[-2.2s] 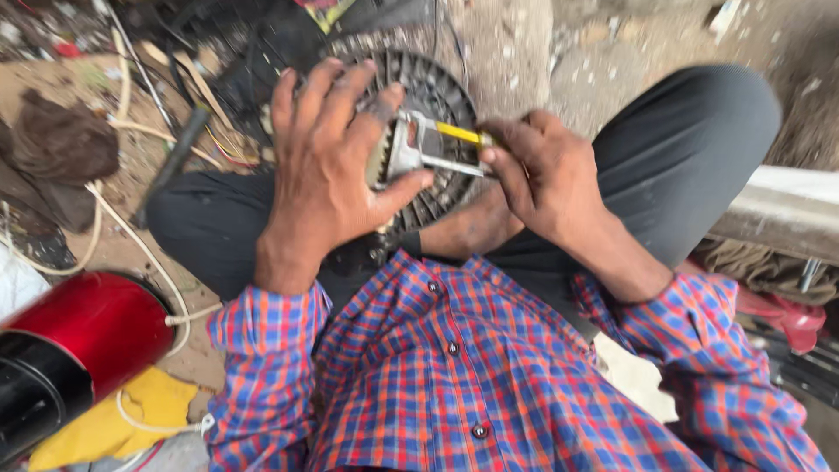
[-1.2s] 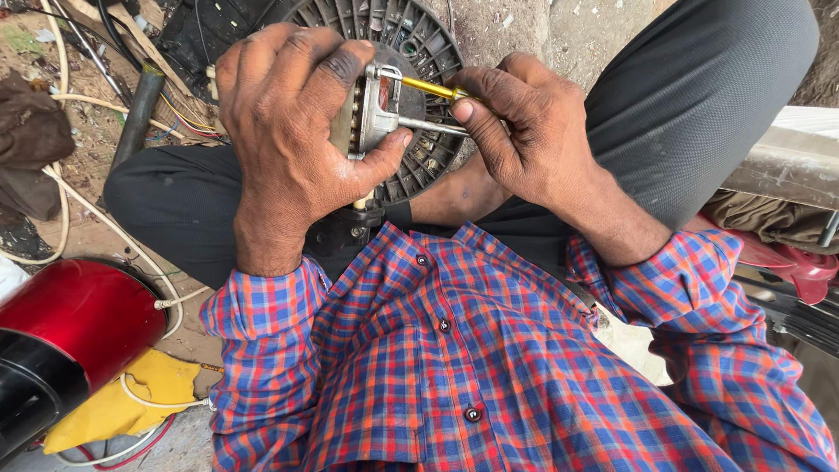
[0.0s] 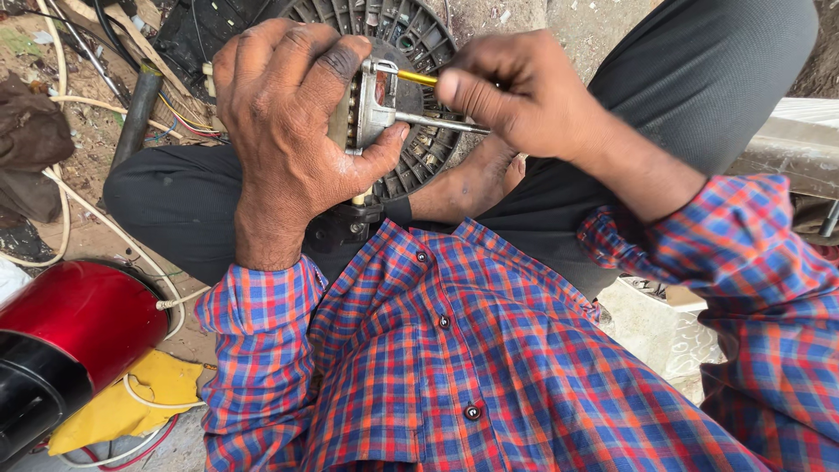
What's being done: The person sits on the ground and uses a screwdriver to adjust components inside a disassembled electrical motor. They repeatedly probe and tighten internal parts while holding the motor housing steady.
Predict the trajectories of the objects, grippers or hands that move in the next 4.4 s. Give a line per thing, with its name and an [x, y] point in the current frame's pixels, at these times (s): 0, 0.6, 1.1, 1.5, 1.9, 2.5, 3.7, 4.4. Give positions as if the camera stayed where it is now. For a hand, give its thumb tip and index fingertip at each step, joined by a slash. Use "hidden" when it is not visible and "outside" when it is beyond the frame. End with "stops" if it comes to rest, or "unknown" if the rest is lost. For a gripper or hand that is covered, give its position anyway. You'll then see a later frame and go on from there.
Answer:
yellow screwdriver: [430, 80] [439, 76] [441, 83] [431, 84] [439, 84] [430, 64] [415, 60] [396, 71]
metal fan motor with shaft: [359, 106] [359, 112] [360, 111] [361, 109] [369, 102] [364, 93] [349, 83] [336, 90]
left hand: [392, 120]/[359, 52] [394, 124]/[358, 60] [392, 126]/[358, 57] [399, 124]/[362, 51] [397, 123]/[362, 44] [396, 110]/[359, 34] [381, 99]/[349, 20] [368, 95]/[339, 38]
right hand: [444, 98]/[462, 100] [447, 99]/[458, 74] [447, 98]/[462, 81] [441, 94]/[443, 104] [447, 88]/[449, 91] [446, 89]/[447, 56] [424, 91]/[422, 59] [419, 85]/[408, 56]

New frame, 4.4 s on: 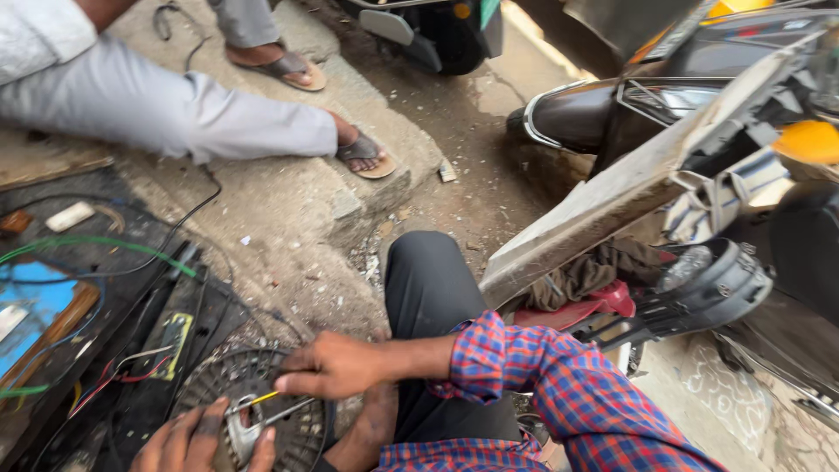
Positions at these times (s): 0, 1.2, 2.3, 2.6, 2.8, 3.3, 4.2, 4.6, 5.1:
yellow screwdriver: [269, 396] [299, 377] [308, 346] [286, 346] [291, 340] [292, 340] [302, 377] [302, 370] [286, 381]
metal fan motor with shaft: [236, 438] [244, 426] [254, 408] [247, 395] [251, 386] [251, 406] [249, 428] stops
left hand: [263, 423]/[224, 403] [274, 422]/[230, 393] [282, 404]/[231, 375] [273, 395]/[230, 369] [274, 386]/[229, 360] [280, 407]/[231, 396] [282, 423]/[228, 397] stops
right hand: [287, 394]/[274, 381] [302, 387]/[288, 377] [316, 355]/[310, 335] [287, 358]/[270, 345] [281, 352]/[264, 334] [306, 347]/[301, 328] [315, 377]/[308, 373] [310, 383]/[303, 366] [306, 380]/[299, 369]

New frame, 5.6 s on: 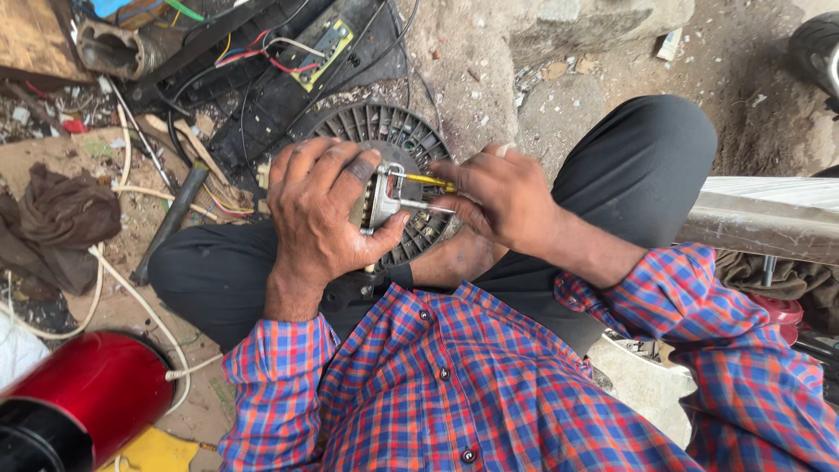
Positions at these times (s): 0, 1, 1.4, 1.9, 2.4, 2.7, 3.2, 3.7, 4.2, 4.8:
yellow screwdriver: [433, 181] [445, 163] [437, 185] [433, 179] [430, 178] [438, 179] [434, 182] [440, 193] [436, 187] [440, 185]
right hand: [444, 208]/[446, 165] [461, 174]/[458, 159] [451, 194]/[449, 185] [449, 188]/[446, 179] [447, 199]/[453, 173] [441, 198]/[443, 183] [444, 207]/[445, 161] [442, 183]/[434, 196] [442, 190]/[438, 188] [441, 198]/[444, 176]

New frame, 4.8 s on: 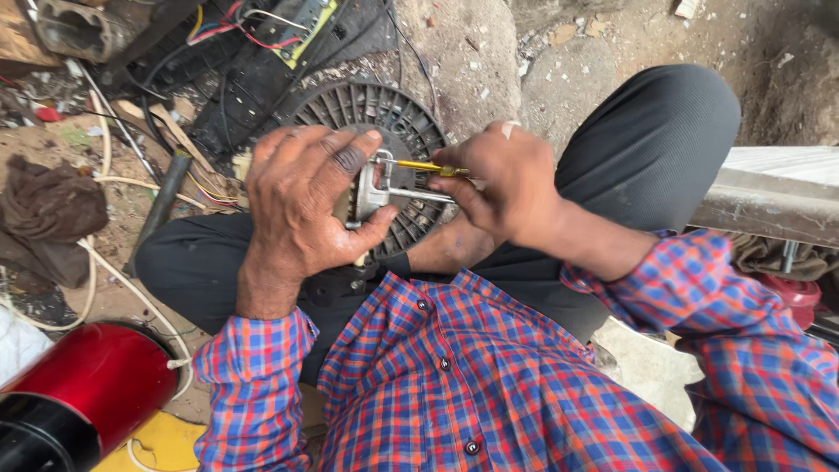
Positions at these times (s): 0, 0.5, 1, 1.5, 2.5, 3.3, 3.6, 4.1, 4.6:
yellow screwdriver: [435, 168] [438, 165] [423, 169] [422, 167] [431, 168] [441, 159] [438, 158] [440, 154] [442, 150]
left hand: [389, 205]/[375, 133] [389, 209]/[373, 150] [390, 208]/[374, 150] [390, 210]/[374, 153] [390, 210]/[383, 154] [396, 184]/[390, 123] [397, 185]/[381, 141] [395, 185]/[379, 140] [393, 180]/[378, 142]
right hand: [436, 182]/[440, 158] [441, 186]/[447, 149] [433, 183]/[448, 168] [433, 179]/[448, 161] [433, 185]/[434, 156] [462, 167]/[459, 149] [456, 168]/[452, 147] stops

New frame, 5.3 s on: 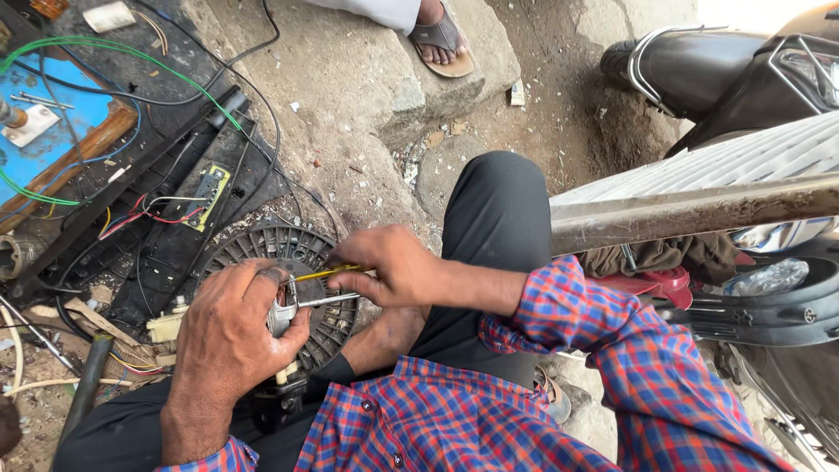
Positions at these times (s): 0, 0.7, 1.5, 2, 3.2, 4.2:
yellow screwdriver: [330, 271] [330, 277] [354, 231] [350, 238] hidden hidden
left hand: [302, 314]/[281, 279] [304, 313]/[282, 273] [296, 280]/[279, 279] [291, 287]/[267, 286] [237, 261]/[217, 269] [244, 261]/[220, 277]
right hand: [330, 284]/[336, 263] [333, 292]/[329, 262] [351, 244]/[354, 221] [347, 253]/[349, 228] [289, 300]/[305, 290] [276, 288]/[290, 276]

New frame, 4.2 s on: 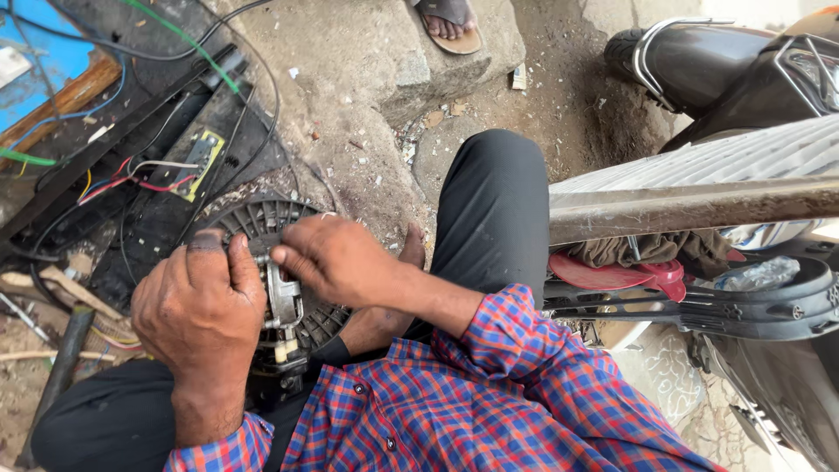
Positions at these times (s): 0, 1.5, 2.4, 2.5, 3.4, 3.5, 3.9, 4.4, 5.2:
left hand: [240, 233]/[214, 249] [243, 244]/[218, 258] stops
right hand: [274, 263]/[288, 252] [280, 273]/[280, 257] [285, 272]/[295, 258] [282, 273]/[290, 256] [284, 278]/[283, 254] [286, 280]/[281, 254] [288, 278]/[287, 254] [283, 275]/[288, 255] [287, 280]/[296, 260]

